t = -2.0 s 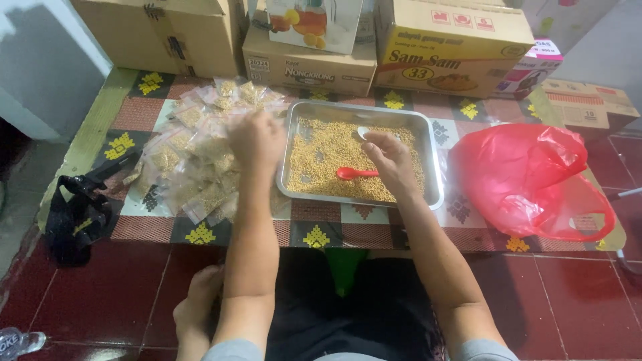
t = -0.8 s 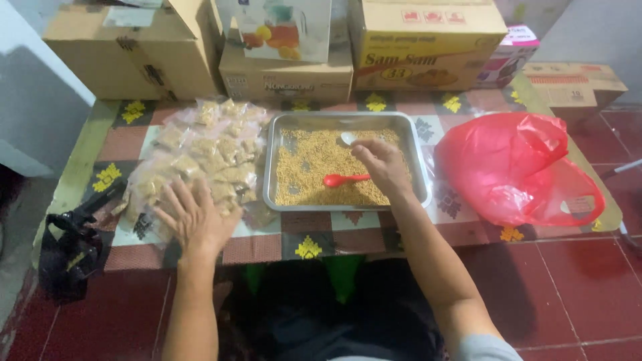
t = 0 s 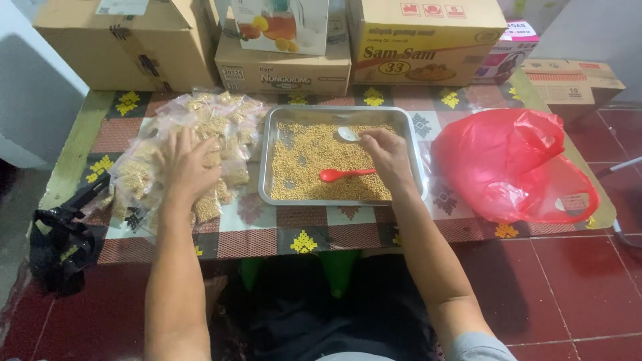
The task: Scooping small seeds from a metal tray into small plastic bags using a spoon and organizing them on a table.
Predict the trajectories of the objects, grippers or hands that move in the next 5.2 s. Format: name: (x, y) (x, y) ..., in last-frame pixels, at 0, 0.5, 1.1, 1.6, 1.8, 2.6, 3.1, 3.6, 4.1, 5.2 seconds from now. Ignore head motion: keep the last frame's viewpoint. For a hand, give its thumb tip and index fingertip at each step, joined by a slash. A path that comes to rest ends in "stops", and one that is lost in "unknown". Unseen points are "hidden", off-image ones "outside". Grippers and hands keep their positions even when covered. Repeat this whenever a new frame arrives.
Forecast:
white plastic spoon: (353, 135) (358, 138) (358, 128) (350, 137) (337, 134) (306, 139) (333, 141) (344, 158) (350, 151) (310, 142)
red plastic spoon: (341, 174) (341, 174) (341, 174) (341, 174) (341, 174) (341, 174) (341, 174) (341, 174) (332, 145) (328, 133)
left hand: (220, 167)/(215, 141) (277, 128)/(277, 113) (268, 138)/(283, 125) stops
right hand: (362, 137)/(357, 134) (392, 124)/(389, 123) (381, 144)/(381, 142) (370, 117)/(363, 118) (358, 131)/(356, 133) (331, 135)/(321, 134) (358, 130)/(351, 129) (354, 165)/(359, 161) (364, 163)/(368, 160) (325, 137)/(325, 140)

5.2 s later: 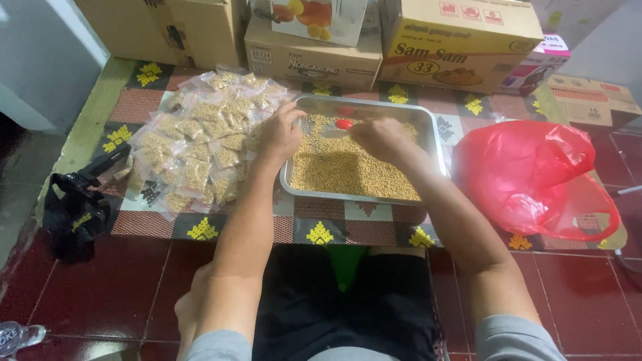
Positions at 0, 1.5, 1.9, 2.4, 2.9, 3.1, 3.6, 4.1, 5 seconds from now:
white plastic spoon: (339, 133) (383, 165) stops
small clear zip bag: hidden hidden (584, 186) (376, 120) (367, 126) (365, 132) (371, 135) (364, 140) (358, 137)
left hand: (293, 127)/(307, 117) (295, 124)/(306, 115) (300, 120)/(311, 110) (373, 117)/(376, 114) (356, 119)/(359, 118) (366, 134)/(360, 125) (365, 130)/(360, 140) (373, 144)/(377, 123) (369, 138)/(364, 124)
right hand: (352, 130)/(350, 133) (542, 195)/(550, 198) (594, 187)/(592, 184) (392, 116)/(382, 123) (382, 126)/(380, 129) (374, 140)/(372, 140) (381, 129)/(376, 125) (376, 138)/(375, 141) (397, 157)/(396, 156)

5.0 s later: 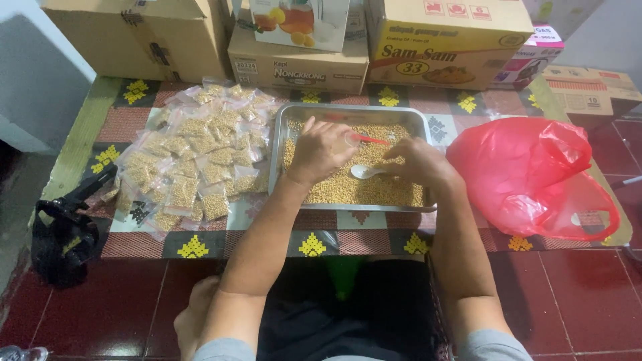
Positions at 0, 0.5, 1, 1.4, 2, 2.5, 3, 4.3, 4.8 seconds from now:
white plastic spoon: (369, 171) (381, 145) (361, 183) (377, 141) (378, 143) (367, 162) (363, 138) (368, 169) (368, 169)
small clear zip bag: (346, 145) (344, 145) (344, 146) (346, 150) (340, 144) (340, 144) (341, 146) (366, 160) (368, 161)
left hand: (358, 147)/(352, 132) (354, 148)/(348, 132) (351, 149)/(346, 135) (355, 152)/(348, 141) (350, 147)/(343, 134) (348, 149)/(341, 133) (353, 153)/(342, 141) (367, 155)/(369, 156) (365, 152)/(367, 153)
right hand: (387, 164)/(386, 163) (401, 140)/(400, 146) (373, 181)/(374, 179) (395, 141)/(393, 142) (401, 126)/(404, 143) (382, 166)/(378, 160) (381, 139)/(382, 138) (370, 154)/(367, 152) (371, 152)/(369, 152)

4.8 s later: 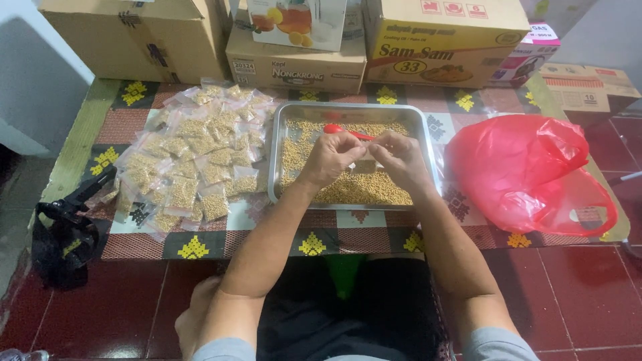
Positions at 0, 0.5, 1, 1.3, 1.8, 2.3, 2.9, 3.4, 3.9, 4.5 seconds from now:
small clear zip bag: (365, 158) (365, 156) (257, 141) hidden hidden hidden (231, 153) stops
small clear zip bag: hidden hidden hidden hidden hidden hidden (487, 145) (352, 136) (354, 140) (354, 143)
left hand: (363, 151)/(364, 151) (374, 148)/(371, 148) (249, 115)/(255, 126) (244, 120)/(239, 103) (267, 117)/(271, 113) (270, 117)/(276, 113) (315, 120)/(322, 115) (349, 132)/(351, 138) (347, 133)/(348, 133) (345, 138)/(345, 135)
right hand: (368, 150)/(367, 150) (373, 149)/(370, 148) (574, 187)/(566, 189) (509, 203)/(522, 189) (516, 203)/(526, 201) (549, 168)/(543, 171) (498, 140)/(502, 140) (368, 125)/(359, 128) (364, 138)/(360, 139) (361, 141)/(360, 142)

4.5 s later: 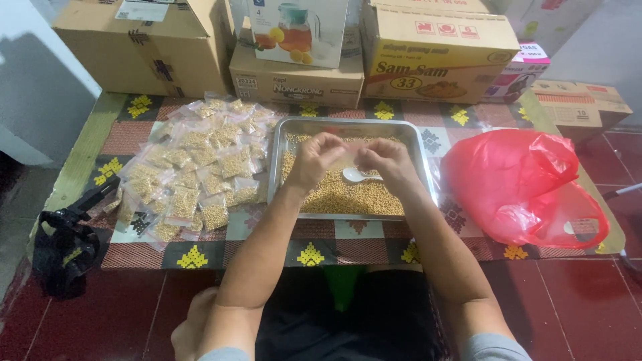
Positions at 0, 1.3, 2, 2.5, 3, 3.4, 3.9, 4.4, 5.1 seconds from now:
white plastic spoon: (362, 176) (362, 176) (358, 179) (352, 174) (355, 175) (365, 152) (345, 150) (351, 180) (351, 180)
small clear zip bag: (352, 153) (349, 161) (336, 157) (332, 152) (332, 152) (337, 158) (338, 156) (342, 161) (353, 168)
left hand: (344, 149)/(344, 146) (352, 169)/(353, 146) (343, 157)/(342, 144) (339, 152)/(336, 141) (338, 155)/(335, 144) (345, 163)/(343, 149) (345, 161)/(340, 144) (351, 162)/(353, 148) (353, 160)/(358, 160)
right hand: (358, 152)/(358, 153) (355, 159)/(352, 161) (371, 182)/(371, 178) (358, 169)/(362, 178) (372, 171)/(367, 171) (383, 149)/(380, 147) (367, 143)/(364, 147) (362, 166)/(350, 157) (358, 159)/(357, 158)

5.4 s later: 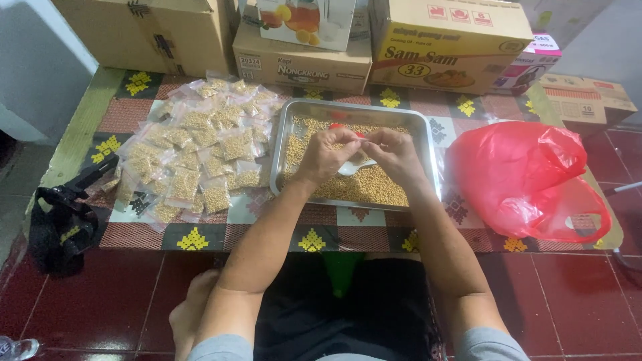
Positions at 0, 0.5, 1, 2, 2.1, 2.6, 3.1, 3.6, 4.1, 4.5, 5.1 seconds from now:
small clear zip bag: (359, 152) (358, 154) (357, 155) (359, 154) (353, 156) (219, 113) (227, 116) stops
small clear zip bag: hidden hidden hidden hidden hidden hidden hidden hidden (566, 174) (366, 152) (363, 150)
left hand: (359, 145)/(362, 145) (362, 146)/(363, 146) (359, 145)/(359, 146) (364, 145)/(363, 147) (359, 143)/(360, 145) (243, 121)/(229, 98) (273, 123)/(281, 108) (289, 122)/(294, 108) (304, 115)/(307, 106) (368, 152)/(366, 150) (361, 147)/(359, 155)
right hand: (362, 147)/(361, 144) (362, 148)/(360, 145) (367, 147)/(365, 145) (364, 145)/(365, 143) (366, 144)/(365, 143) (555, 187)/(547, 199) (541, 179)/(542, 188) (544, 171)/(541, 205) (604, 185)/(587, 180) (377, 138)/(372, 146) (373, 147)/(370, 152)

